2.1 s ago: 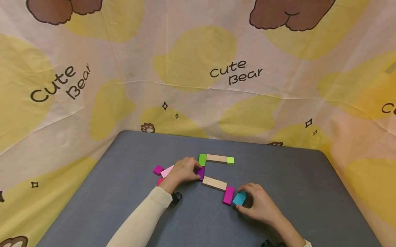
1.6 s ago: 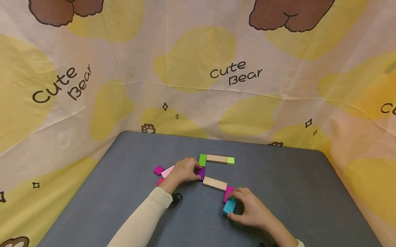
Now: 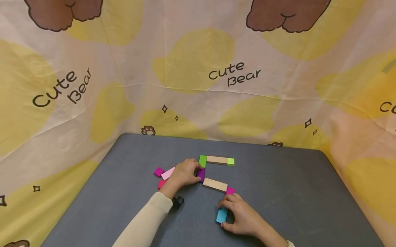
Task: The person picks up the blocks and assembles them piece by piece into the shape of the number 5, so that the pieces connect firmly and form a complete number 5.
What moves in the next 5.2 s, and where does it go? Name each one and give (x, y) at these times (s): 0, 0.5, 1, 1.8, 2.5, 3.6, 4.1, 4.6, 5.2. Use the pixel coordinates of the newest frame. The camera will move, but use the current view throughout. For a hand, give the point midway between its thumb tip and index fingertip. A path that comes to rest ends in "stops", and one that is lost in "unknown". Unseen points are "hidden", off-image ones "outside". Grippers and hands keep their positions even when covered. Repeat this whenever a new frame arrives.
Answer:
light pink rectangular block: (168, 174) (168, 174) (168, 174) (171, 172) (171, 171) (186, 190) (197, 205) (204, 217) (206, 218)
left hand: (199, 175) (192, 171) (174, 174) (168, 174) (167, 173) (183, 192) (195, 206) (202, 218) (204, 220)

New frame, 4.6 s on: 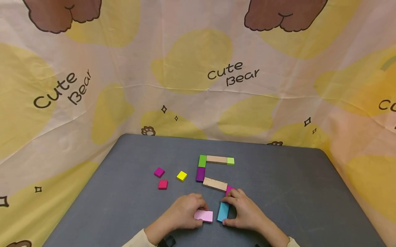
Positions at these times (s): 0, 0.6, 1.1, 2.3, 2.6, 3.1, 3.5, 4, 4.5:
small yellow square block: (182, 176) (182, 176) (182, 176) (182, 176) (182, 176) (181, 176) (182, 176) (182, 176) (185, 184)
left hand: (202, 217) (204, 219) (204, 220) (190, 184) (184, 179) (182, 177) (183, 177) (182, 178) (185, 186)

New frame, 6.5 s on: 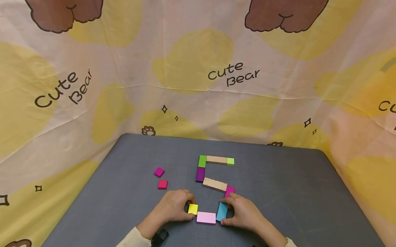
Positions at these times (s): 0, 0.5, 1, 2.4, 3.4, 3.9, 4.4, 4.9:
small red square block: (163, 185) (163, 185) (163, 185) (163, 184) (174, 189) (184, 196) (187, 197) (189, 199)
left hand: (191, 212) (192, 212) (182, 198) (161, 184) (173, 192) (182, 197) (186, 199) (188, 200)

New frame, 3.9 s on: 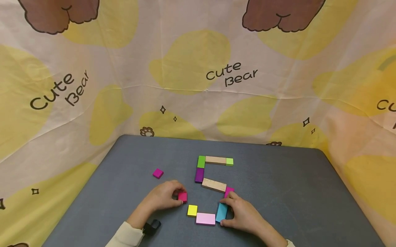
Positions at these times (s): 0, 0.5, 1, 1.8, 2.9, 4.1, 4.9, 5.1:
small magenta square block: (158, 174) (158, 174) (158, 174) (158, 174) (159, 173) (165, 176) (179, 188) (181, 189)
left hand: (181, 198) (185, 200) (187, 201) (183, 194) (161, 171) (166, 177) (180, 189) (181, 191)

